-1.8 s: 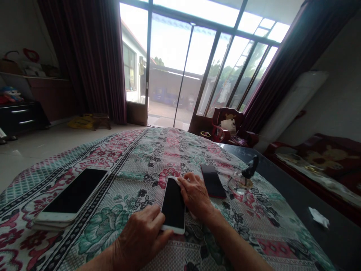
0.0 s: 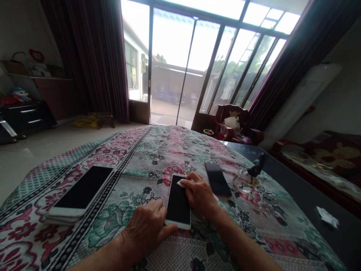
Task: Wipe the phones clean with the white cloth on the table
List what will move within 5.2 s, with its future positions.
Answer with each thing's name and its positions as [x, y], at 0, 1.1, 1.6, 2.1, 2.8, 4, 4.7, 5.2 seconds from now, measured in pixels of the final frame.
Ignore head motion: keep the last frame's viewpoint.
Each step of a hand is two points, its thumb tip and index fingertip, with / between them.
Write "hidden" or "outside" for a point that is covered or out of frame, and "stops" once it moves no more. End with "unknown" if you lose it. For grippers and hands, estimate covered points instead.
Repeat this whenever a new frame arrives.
white smartphone: [179, 202] [179, 200] [179, 200] [178, 200] [180, 198] [179, 199] [173, 199] [170, 194]
small white cloth: [181, 183] [183, 206] [180, 185] [174, 193] [172, 215] [173, 191] [184, 176] [185, 179]
left hand: [172, 224]/[163, 221] [171, 222]/[164, 221] [173, 222]/[164, 220] [174, 222]/[163, 217] [172, 220]/[167, 210] [173, 222]/[168, 212] [159, 211]/[160, 202] [163, 208]/[160, 184]
right hand: [186, 186]/[178, 184] [191, 208]/[181, 206] [185, 188]/[177, 187] [177, 196]/[172, 196] [177, 223]/[170, 221] [178, 194]/[171, 192] [189, 179]/[182, 176] [187, 179]/[184, 180]

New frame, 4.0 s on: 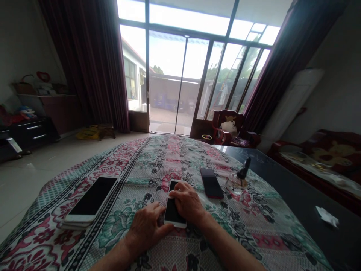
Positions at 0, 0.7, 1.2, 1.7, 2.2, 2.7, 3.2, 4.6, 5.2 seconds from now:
white smartphone: [177, 203] [171, 203] [168, 199] [168, 200] [169, 200] [169, 199] [171, 200] [176, 199] [176, 200]
small white cloth: [171, 196] [180, 182] [181, 184] [172, 187] [174, 187] [168, 191] [160, 196] [193, 206] [188, 204]
left hand: [171, 223]/[166, 215] [158, 214]/[159, 206] [162, 212]/[159, 190] [163, 211]/[159, 189] [164, 212]/[159, 189] [164, 210]/[159, 188] [162, 211]/[159, 187] [152, 210]/[155, 182] [146, 210]/[155, 182]
right hand: [175, 198]/[169, 197] [185, 184]/[179, 182] [183, 184]/[181, 186] [172, 188]/[171, 193] [175, 187]/[174, 192] [167, 194]/[167, 198] [161, 198]/[162, 201] [164, 206]/[160, 208] [162, 200]/[158, 201]

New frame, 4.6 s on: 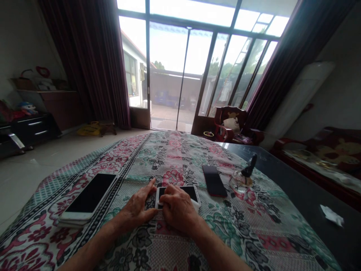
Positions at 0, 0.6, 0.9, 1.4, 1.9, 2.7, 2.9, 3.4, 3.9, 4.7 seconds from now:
small white cloth: [195, 204] [190, 202] [160, 192] [195, 212] [195, 210] [167, 191] [163, 190] [172, 200] [164, 196] [171, 195]
left hand: [153, 208]/[156, 179] [146, 208]/[156, 179] [145, 209]/[155, 179] [146, 209]/[156, 179] [151, 210]/[159, 181] [152, 209]/[160, 181] [155, 208]/[160, 180] [156, 208]/[160, 180] [157, 208]/[160, 180] [162, 208]/[163, 182]
right hand: [165, 204]/[161, 206] [162, 197]/[158, 199] [163, 202]/[159, 205] [164, 214]/[159, 215] [166, 209]/[161, 211] [171, 193]/[166, 192] [167, 192]/[162, 192] [177, 203]/[171, 202] [168, 204]/[164, 199] [173, 202]/[171, 200]

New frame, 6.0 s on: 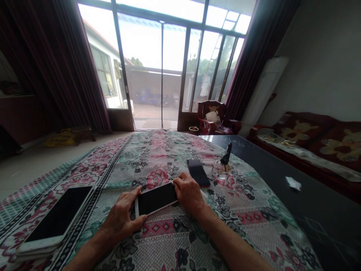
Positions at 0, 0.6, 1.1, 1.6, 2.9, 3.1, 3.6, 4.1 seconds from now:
small white cloth: [175, 183] [172, 190] [171, 184] [173, 196] [155, 205] [165, 191] [152, 208] [159, 204]
right hand: [175, 184]/[174, 187] [174, 191]/[174, 196] [172, 184]/[172, 188] [175, 197]/[175, 201] [161, 211]/[156, 212] [170, 195]/[164, 195] [153, 213]/[155, 216] [161, 204]/[164, 204]

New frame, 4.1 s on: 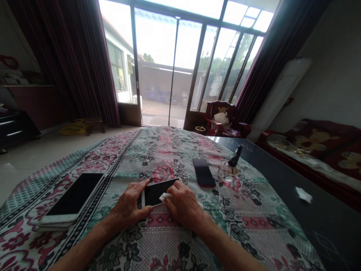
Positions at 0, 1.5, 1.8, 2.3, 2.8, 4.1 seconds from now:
small white cloth: [165, 197] [171, 187] [156, 193] [155, 192] [153, 192] [144, 201]
left hand: [149, 204]/[149, 180] [148, 204]/[151, 179] [149, 204]/[150, 180] [141, 207]/[149, 179] [135, 209]/[148, 179] [134, 208]/[147, 178]
right hand: [167, 198]/[169, 198] [173, 194]/[167, 194] [158, 206]/[152, 206] [160, 201]/[151, 200] [159, 197]/[150, 197] [150, 208]/[144, 208]

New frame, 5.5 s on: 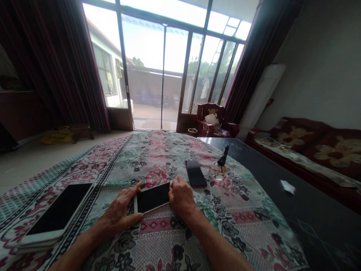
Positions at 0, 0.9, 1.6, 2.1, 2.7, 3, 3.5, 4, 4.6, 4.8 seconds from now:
small white cloth: [171, 185] [152, 198] [150, 198] [171, 193] [140, 205] [166, 188] [139, 204] [147, 196] [159, 189] [167, 185]
left hand: [140, 210]/[142, 182] [141, 211]/[142, 183] [141, 211]/[143, 182] [140, 210]/[143, 182] [138, 212]/[142, 182] [140, 212]/[143, 182] [128, 218]/[141, 184] [124, 219]/[142, 184] [139, 215]/[143, 182] [138, 213]/[144, 182]
right hand: [174, 189]/[171, 189] [157, 204]/[155, 206] [151, 208]/[152, 210] [175, 199]/[172, 201] [144, 212]/[144, 216] [169, 194]/[167, 199] [144, 210]/[141, 216] [150, 199]/[146, 203] [162, 187]/[156, 189] [169, 180]/[164, 183]

